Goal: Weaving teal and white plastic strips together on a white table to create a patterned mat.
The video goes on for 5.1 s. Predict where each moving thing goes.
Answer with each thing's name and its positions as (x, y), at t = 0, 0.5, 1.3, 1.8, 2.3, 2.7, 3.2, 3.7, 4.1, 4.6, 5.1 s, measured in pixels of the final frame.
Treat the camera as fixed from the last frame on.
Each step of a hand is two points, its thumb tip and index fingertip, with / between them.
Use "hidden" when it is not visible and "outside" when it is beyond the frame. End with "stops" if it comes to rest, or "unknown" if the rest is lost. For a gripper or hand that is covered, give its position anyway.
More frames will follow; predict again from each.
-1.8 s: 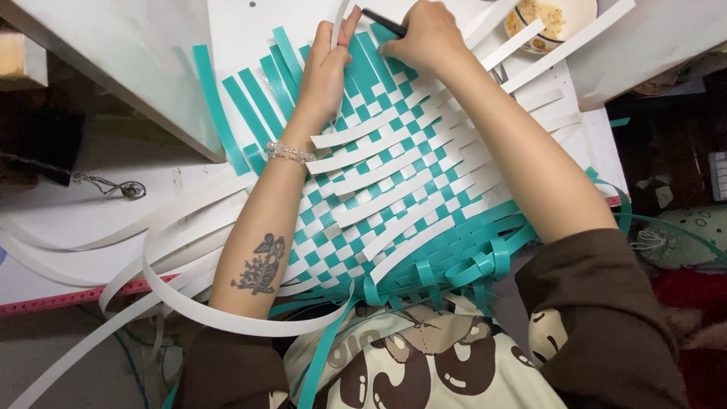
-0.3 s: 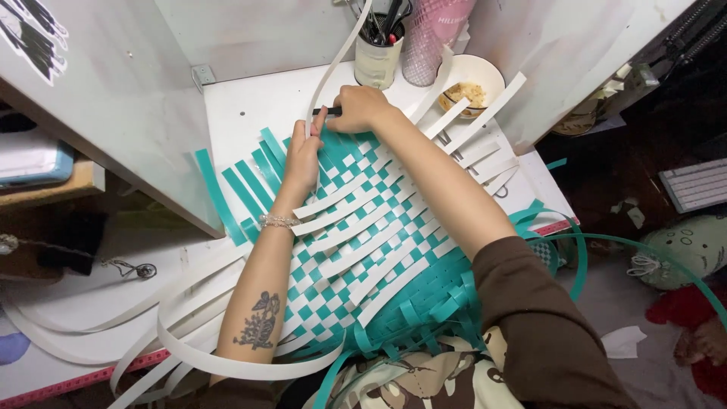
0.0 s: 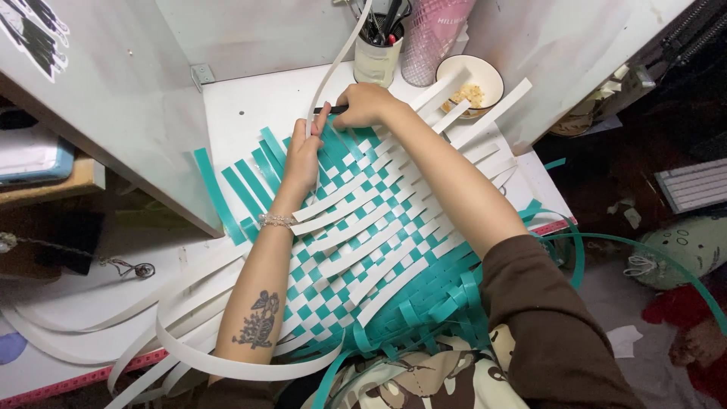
black tweezers: (333, 110) (344, 84) (348, 115) (359, 124) (358, 132) (355, 130) (359, 143) (358, 135) (363, 123) (369, 120) (363, 146)
long white plastic strip: (321, 85) (322, 80) (289, 94) (289, 116) (296, 120) (296, 121) (297, 120) (297, 119) (325, 112) (337, 109) (335, 113)
left hand: (319, 146)/(319, 138) (315, 143)/(309, 137) (314, 136)/(309, 133) (313, 137)/(306, 135) (311, 134)/(308, 134) (311, 134)/(309, 134) (310, 124)/(311, 132) (310, 122)/(313, 132) (327, 141)/(332, 143) (335, 150)/(339, 152) (345, 166)/(337, 161)
right hand: (339, 124)/(340, 117) (340, 111)/(342, 103) (350, 129)/(348, 137) (363, 149)/(353, 135) (362, 151)/(360, 139) (358, 153)/(355, 135) (365, 161)/(357, 139) (363, 147)/(360, 135) (366, 132)/(380, 133) (360, 131)/(372, 132) (365, 147)/(358, 143)

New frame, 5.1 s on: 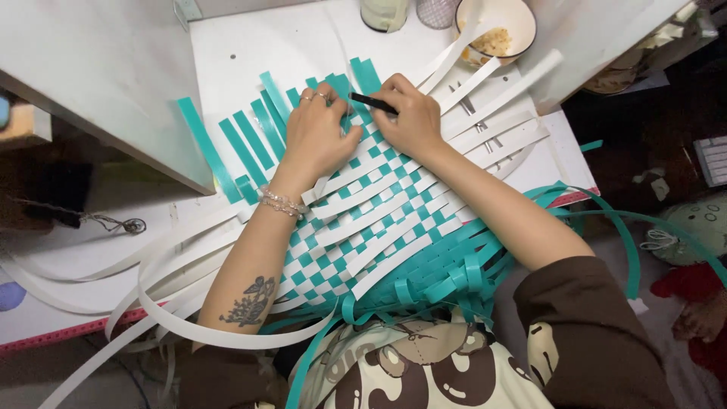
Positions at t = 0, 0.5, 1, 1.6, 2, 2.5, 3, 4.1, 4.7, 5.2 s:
black tweezers: (375, 103) (365, 102) (383, 93) (402, 64) (394, 73) (380, 96) (404, 71) (372, 83) (389, 51) (365, 61)
long white plastic strip: (344, 62) (364, 79) (379, 50) (363, 75) (353, 90) (357, 105) (368, 98) (362, 87) (372, 82) (370, 70)
left hand: (354, 127)/(345, 120) (358, 132)/(351, 122) (351, 102)/(362, 81) (349, 90)/(356, 71) (349, 89)/(343, 58) (352, 96)/(352, 65) (348, 95)/(346, 74) (346, 92)/(360, 101) (354, 101)/(368, 94) (342, 88)/(350, 71)
right hand: (377, 105)/(369, 100) (376, 110)/(378, 114) (383, 92)/(382, 91) (381, 69)/(390, 79) (377, 73)/(387, 90) (378, 72)/(396, 91) (384, 76)/(388, 83) (374, 99)/(384, 118) (387, 67)/(387, 74) (370, 81)/(376, 81)

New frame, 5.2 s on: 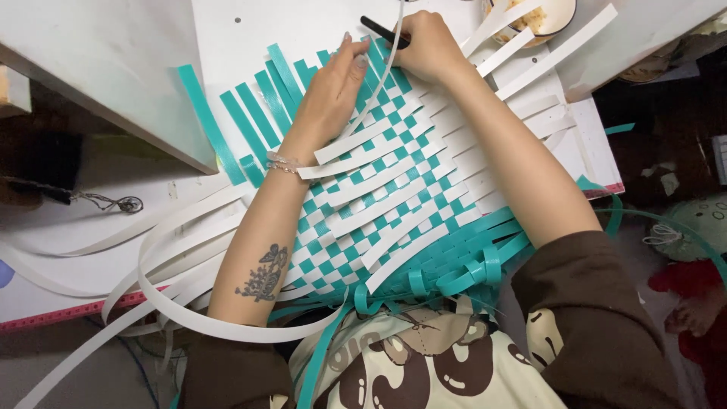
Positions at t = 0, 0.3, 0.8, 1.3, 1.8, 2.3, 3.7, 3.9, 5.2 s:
black tweezers: (385, 33) (371, 34) (371, 34) (359, 28) (367, 38) (364, 26) (380, 45) (370, 48) (396, 35)
left hand: (365, 62)/(371, 43) (372, 60)/(356, 32) (369, 50)/(354, 45) (368, 47)/(357, 45) (367, 50)/(356, 49) (368, 50)/(355, 47) (396, 73)/(387, 24) (394, 76)/(388, 30) (379, 89)/(392, 57)
right hand: (388, 56)/(396, 56) (387, 54)/(369, 15) (382, 57)/(369, 26) (365, 47)/(363, 34) (371, 52)/(369, 38) (363, 40)/(371, 46) (404, 59)/(403, 51) (392, 64)/(393, 52) (403, 77)/(396, 61)

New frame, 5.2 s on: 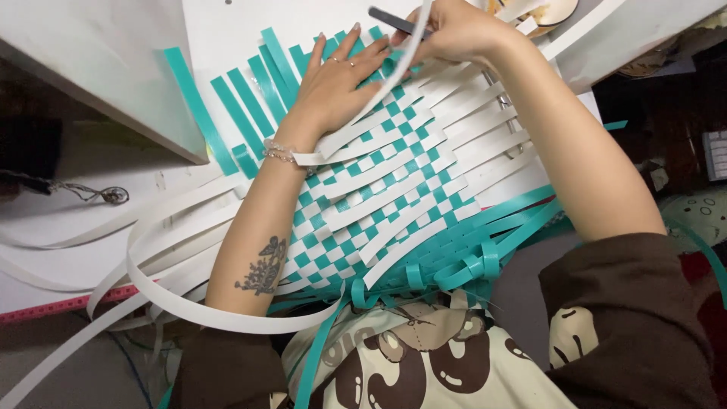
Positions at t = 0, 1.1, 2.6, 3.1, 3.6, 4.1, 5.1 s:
black tweezers: (398, 23) (389, 68) (377, 69) (382, 62) (382, 59) (387, 79) (397, 54)
left hand: (379, 79)/(392, 46) (367, 89)/(384, 42) (368, 72)/(392, 48) (367, 76)/(390, 53) (368, 84)/(390, 56) (366, 82)/(389, 52) (380, 84)/(384, 58)
right hand: (403, 67)/(396, 50) (392, 97)/(403, 83) (392, 72)/(405, 78) (389, 66)/(393, 71) (389, 72)/(392, 62) (393, 82)/(401, 86) (403, 67)/(403, 59)

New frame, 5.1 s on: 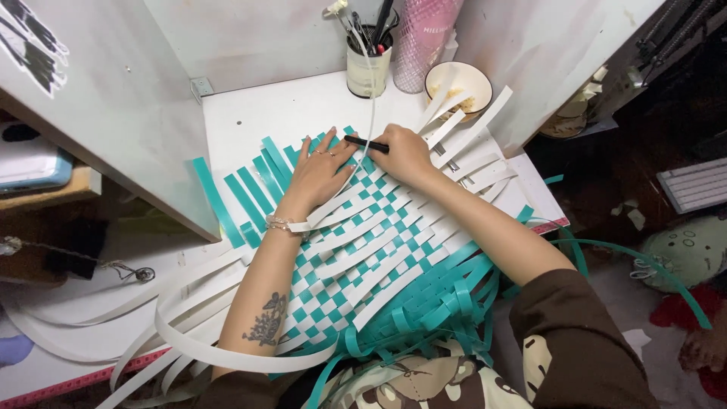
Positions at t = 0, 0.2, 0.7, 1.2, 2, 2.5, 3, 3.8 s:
black tweezers: (367, 143) (366, 144) (372, 136) (371, 133) (402, 130) (383, 133) (365, 137) (362, 136)
left hand: (355, 166)/(357, 147) (354, 168)/(352, 140) (338, 159)/(324, 131) (344, 162)/(329, 132) (344, 164)/(329, 133) (340, 157)/(319, 127) (339, 157)/(321, 129) (341, 150)/(325, 133)
right hand: (373, 152)/(373, 146) (372, 150)/(374, 146) (366, 154)/(372, 148) (363, 155)/(375, 146) (405, 139)/(403, 135) (381, 144)/(377, 145) (361, 146)/(356, 146) (363, 143)/(358, 145)

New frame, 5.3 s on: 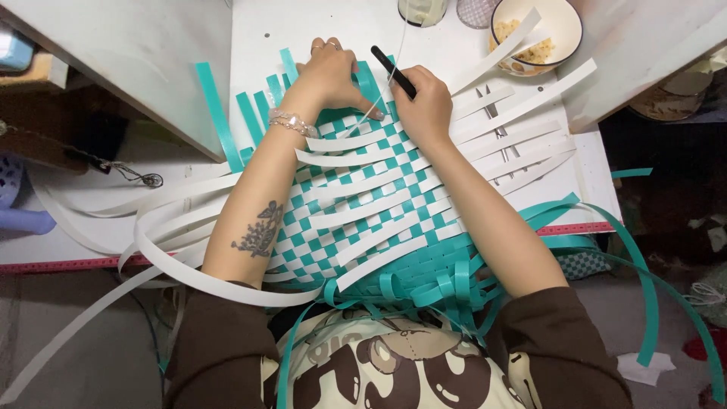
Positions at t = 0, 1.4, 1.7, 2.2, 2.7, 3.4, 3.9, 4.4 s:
left hand: (382, 121)/(353, 74) (366, 104)/(370, 99) (379, 119)/(371, 111) (364, 112)/(359, 119) (368, 122)/(377, 111) (369, 119)/(374, 102) (371, 113)/(376, 107) (376, 116)/(374, 104)

